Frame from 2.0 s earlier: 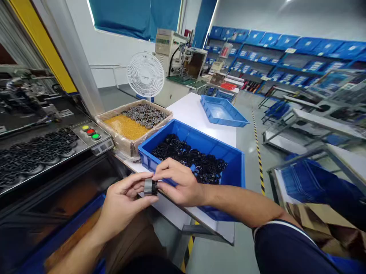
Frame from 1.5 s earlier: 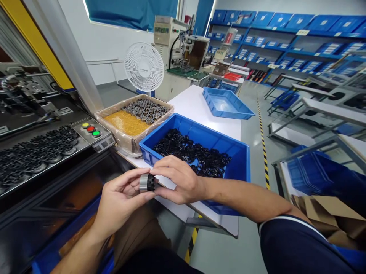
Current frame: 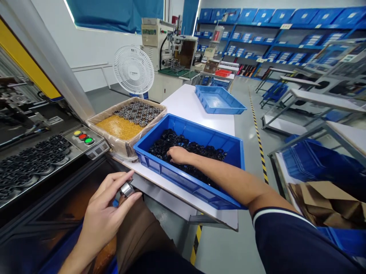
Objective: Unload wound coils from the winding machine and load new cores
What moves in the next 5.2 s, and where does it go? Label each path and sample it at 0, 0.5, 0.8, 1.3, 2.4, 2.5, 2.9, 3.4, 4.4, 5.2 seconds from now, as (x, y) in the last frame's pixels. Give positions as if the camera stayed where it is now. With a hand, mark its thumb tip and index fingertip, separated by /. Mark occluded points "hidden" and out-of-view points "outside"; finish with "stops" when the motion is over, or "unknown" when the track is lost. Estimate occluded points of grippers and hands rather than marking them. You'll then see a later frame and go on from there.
steel stator core: (126, 190) (125, 185) (142, 189) (140, 191) (144, 192) (122, 190) outside outside hidden hidden
black plastic insulator cap: hidden (166, 141) (147, 188) (147, 190) (150, 192) hidden hidden hidden hidden hidden
left hand: (137, 195)/(136, 173) (133, 193)/(131, 170) (152, 199)/(149, 172) (150, 202)/(144, 176) (147, 199)/(151, 175) (126, 195)/(129, 175) outside outside (145, 129)/(142, 127) (156, 196)/(151, 173)
right hand: (172, 162)/(169, 157) (162, 144)/(162, 141) (155, 198)/(152, 190) (152, 195)/(146, 182) (154, 194)/(147, 167) (158, 183)/(150, 163) (160, 173)/(152, 161) (162, 152)/(159, 142) (176, 162)/(173, 164) (161, 182)/(156, 176)

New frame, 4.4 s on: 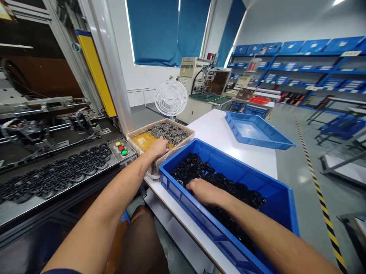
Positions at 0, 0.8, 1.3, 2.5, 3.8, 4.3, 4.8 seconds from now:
steel stator core: hidden (161, 220) (161, 222) (147, 213) (159, 218) (159, 222) (157, 213)
black plastic insulator cap: hidden (169, 222) (170, 225) (144, 217) hidden hidden hidden
black plastic insulator cap: hidden hidden hidden hidden (166, 221) (166, 224) (162, 214)
left hand: (169, 150)/(166, 147) (169, 239)/(168, 207) (170, 237)/(170, 209) (154, 221)/(158, 201) (169, 235)/(166, 205) (171, 239)/(171, 206) (162, 222)/(164, 197)
right hand: (194, 195)/(191, 195) (179, 223)/(174, 214) (173, 240)/(173, 212) (189, 191)/(184, 185) (172, 227)/(169, 209) (171, 232)/(169, 215) (172, 231)/(167, 213)

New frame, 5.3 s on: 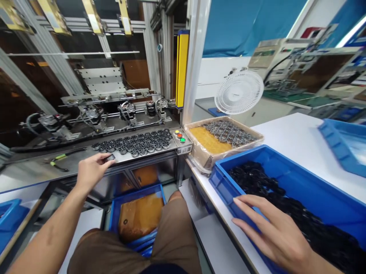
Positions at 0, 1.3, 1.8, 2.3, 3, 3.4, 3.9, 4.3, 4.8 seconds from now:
steel stator core: (110, 158) (104, 147) (104, 147) (104, 147) hidden hidden hidden hidden hidden
green-handled wire cutters: (59, 160) (59, 160) (59, 160) (59, 160) (53, 134) (12, 110) (36, 118) (38, 117) (15, 108)
right hand: (239, 221)/(236, 203) (165, 208)/(153, 199) (84, 185)/(75, 175) (60, 172)/(65, 155) (54, 129)/(55, 140) outside/(5, 108) (30, 110)/(31, 115) (32, 111)/(32, 114) (11, 105)/(9, 105)

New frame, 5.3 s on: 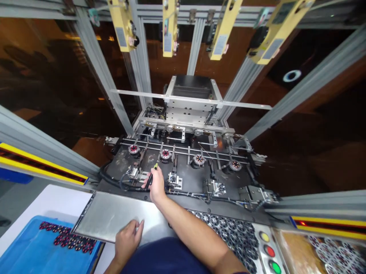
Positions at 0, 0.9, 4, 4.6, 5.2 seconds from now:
green-handled wire cutters: (153, 174) (144, 201) (163, 231) (145, 218) (149, 220)
left hand: (142, 224)/(137, 229) (141, 226)/(137, 227) (143, 226)/(140, 228) (140, 232)/(142, 229) (119, 160)/(118, 150)
right hand: (152, 169)/(151, 167) (146, 214)/(139, 209) (175, 257)/(161, 225) (143, 243)/(150, 214) (173, 162)/(169, 153)

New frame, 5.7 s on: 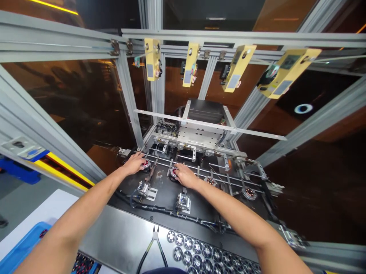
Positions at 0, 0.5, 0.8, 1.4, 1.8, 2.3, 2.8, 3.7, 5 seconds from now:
red wire-wound stator: (145, 164) (144, 163) (144, 163) (130, 189) (115, 239) (113, 240) (124, 228) hidden hidden
red wire-wound stator: (174, 172) (174, 173) (175, 172) (174, 209) (163, 256) (153, 258) (132, 229) hidden hidden
copper wire-wound stator: (210, 181) (210, 181) (210, 181) (210, 181) (210, 181) (210, 181) (210, 181) (213, 185) (245, 195)
left hand: (142, 169)/(145, 164) (141, 169)/(145, 165) (141, 169)/(145, 165) (129, 195)/(128, 191) (112, 248)/(98, 240) (116, 249)/(100, 229) (124, 235)/(119, 219) (208, 189)/(213, 184) (234, 197)/(242, 193)
right hand: (176, 179)/(176, 172) (176, 178)/(176, 172) (178, 177)/(176, 174) (175, 216)/(173, 213) (167, 266)/(162, 263) (157, 267)/(153, 264) (134, 238)/(133, 231) (260, 205)/(253, 196) unknown

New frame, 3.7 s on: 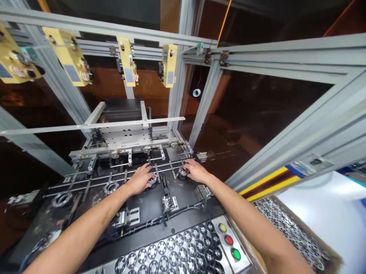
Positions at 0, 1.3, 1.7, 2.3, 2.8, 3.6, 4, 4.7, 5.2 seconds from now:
steel stator core: (130, 273) (130, 273) (130, 273) (130, 273) (130, 273) (130, 273) outside outside outside
copper wire-wound stator: (152, 178) (135, 186) (102, 202) outside outside outside stops
copper wire-wound stator: (184, 171) hidden hidden (121, 227) outside outside stops
left hand: (148, 185)/(152, 178) (130, 192)/(125, 188) (93, 215)/(71, 203) outside outside outside outside outside outside

